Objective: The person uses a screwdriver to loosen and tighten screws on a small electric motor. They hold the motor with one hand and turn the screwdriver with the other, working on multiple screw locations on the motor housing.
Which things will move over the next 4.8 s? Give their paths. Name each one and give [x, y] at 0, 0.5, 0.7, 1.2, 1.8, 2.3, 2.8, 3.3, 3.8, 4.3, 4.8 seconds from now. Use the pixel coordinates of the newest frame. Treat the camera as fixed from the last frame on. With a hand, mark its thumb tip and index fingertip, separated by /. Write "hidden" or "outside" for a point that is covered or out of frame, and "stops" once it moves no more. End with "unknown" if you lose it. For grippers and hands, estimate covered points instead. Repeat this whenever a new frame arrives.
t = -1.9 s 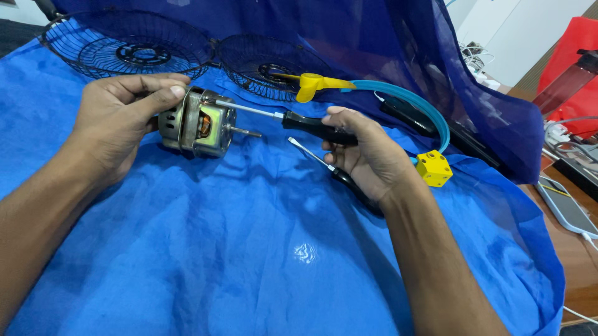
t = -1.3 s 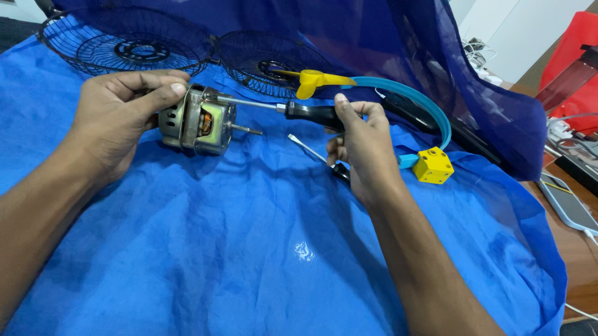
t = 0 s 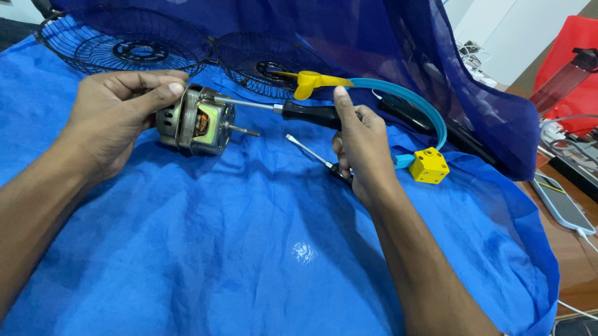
large black-handled screwdriver: [292, 111] [288, 106] [290, 102] [294, 103] [292, 110] [294, 110] [290, 107] [289, 104] [286, 107] [280, 101] [284, 98]
left hand: [175, 88]/[180, 82] [168, 83]/[177, 82] [169, 88]/[178, 81] [175, 91]/[181, 83] [174, 95]/[183, 90] [175, 94]/[182, 88] [172, 92]/[181, 87] [172, 91]/[181, 89] [168, 91]/[177, 88] [158, 86]/[168, 84] [163, 88]/[173, 84]
right hand: [340, 92]/[333, 120] [346, 93]/[333, 111] [352, 100]/[344, 108] [352, 91]/[339, 105] [357, 91]/[338, 125] [343, 92]/[334, 111] [354, 93]/[338, 105] [347, 97]/[339, 95] [341, 98]/[339, 99] [337, 89]/[335, 106] [343, 84]/[332, 96]

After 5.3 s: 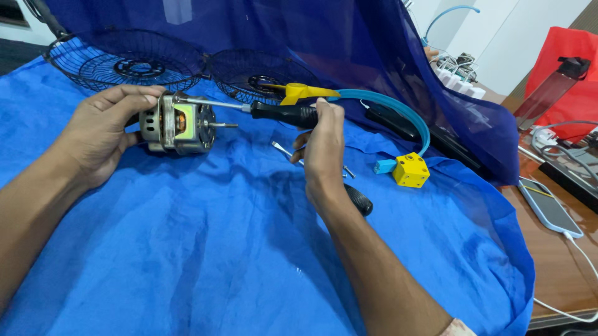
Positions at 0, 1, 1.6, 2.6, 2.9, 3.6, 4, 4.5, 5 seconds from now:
small metal electric motor: [178, 124] [182, 131] [182, 138] [200, 134] [198, 134] [183, 109] [180, 108] [190, 112] [167, 110]
large black-handled screwdriver: [260, 110] [267, 121] [246, 114] [268, 89] [251, 93] [246, 95] [253, 83] [230, 101] [228, 102]
left hand: [151, 99]/[158, 96] [158, 106]/[167, 100] [152, 106]/[162, 104] [172, 130]/[165, 111] [166, 124]/[163, 109] [146, 102]/[147, 110] [141, 102]/[141, 108] [155, 97]/[157, 95] [132, 85]/[102, 66]
right hand: [323, 99]/[312, 109] [325, 97]/[321, 133] [299, 95]/[312, 98] [316, 105]/[303, 117] [303, 106]/[279, 123] [288, 101]/[289, 95] [301, 89]/[302, 81] [278, 96]/[281, 86] [278, 98]/[285, 84]

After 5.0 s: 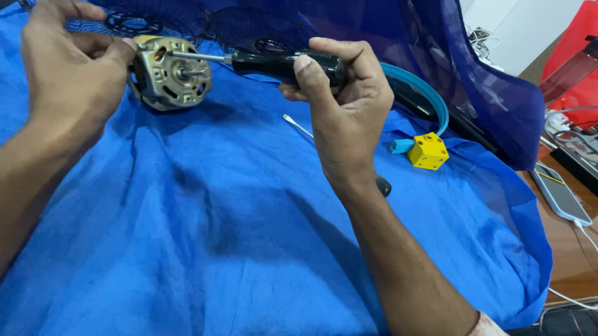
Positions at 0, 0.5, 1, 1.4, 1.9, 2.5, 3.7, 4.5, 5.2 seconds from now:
small metal electric motor: [171, 73] [189, 86] [188, 83] [188, 82] [186, 81] [188, 83] [191, 83] [191, 81] [186, 78]
large black-handled screwdriver: [246, 63] [237, 70] [234, 81] [231, 82] [227, 82] [234, 100] [244, 107] [238, 111] [233, 119]
left hand: [132, 39]/[97, 14] [154, 65]/[142, 41] [156, 65]/[151, 36] [160, 62]/[158, 39] [156, 63]/[154, 41] [155, 66]/[156, 44] [156, 65]/[151, 53] [155, 62]/[152, 52] [149, 59]/[145, 48]
right hand: [305, 61]/[312, 46] [280, 74]/[296, 59] [268, 89]/[285, 80] [269, 88]/[286, 81] [264, 85]/[281, 80] [263, 83]/[280, 107] [260, 108]/[268, 131] [248, 116]/[264, 132] [245, 127]/[248, 141]

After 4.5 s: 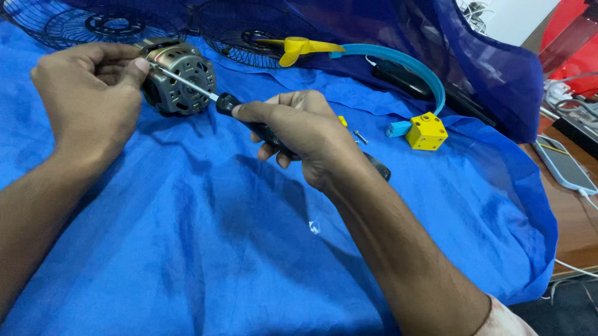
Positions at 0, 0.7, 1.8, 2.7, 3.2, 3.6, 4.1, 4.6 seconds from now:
large black-handled screwdriver: [227, 105] [223, 113] [240, 111] [237, 103] [241, 100] stops
left hand: [139, 60]/[136, 50] [133, 58]/[128, 47] [145, 64]/[139, 59] [143, 62]/[137, 57] [144, 65]/[138, 59] [145, 64]/[138, 56] [148, 72]/[141, 64] [151, 71]/[142, 64]
right hand: [238, 110]/[256, 125] [236, 121]/[241, 135] [249, 134]/[261, 118] [251, 129]/[262, 105] [259, 112]/[271, 119] [256, 123]/[271, 114] [264, 120]/[273, 113] [280, 97]/[271, 107]

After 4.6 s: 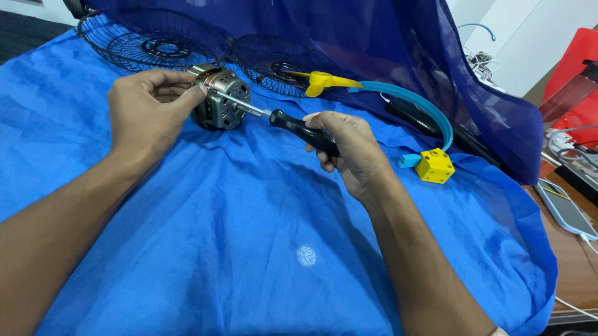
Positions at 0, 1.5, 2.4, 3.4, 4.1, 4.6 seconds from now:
left hand: [201, 86]/[193, 80] [202, 76]/[174, 58] [199, 82]/[161, 62] [194, 80]/[161, 68] stops
right hand: [314, 116]/[304, 124] [312, 110]/[298, 115] [300, 124]/[306, 123] [289, 123]/[294, 119] [284, 122]/[303, 88] [286, 126]/[296, 105]

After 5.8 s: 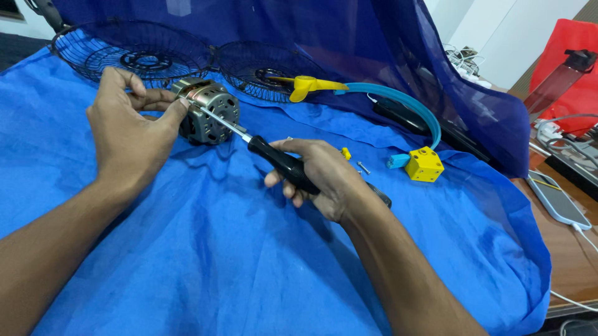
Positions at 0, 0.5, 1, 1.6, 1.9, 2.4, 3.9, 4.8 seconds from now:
large black-handled screwdriver: [259, 145] [261, 144] [262, 140] [265, 138] [261, 137] [261, 137] [263, 135] [269, 126]
left hand: [182, 100]/[144, 91] [183, 101]/[147, 93] [183, 98]/[150, 95] [181, 99]/[154, 98] [182, 96]/[155, 98] [180, 98]/[156, 100] [185, 96]/[178, 78] [188, 96]/[166, 64]
right hand: [280, 141]/[263, 149] [284, 139]/[269, 146] [288, 135]/[271, 139] [292, 142]/[288, 133] [282, 133]/[270, 138] [280, 135]/[269, 136] [287, 145]/[285, 132] [296, 140]/[304, 119]

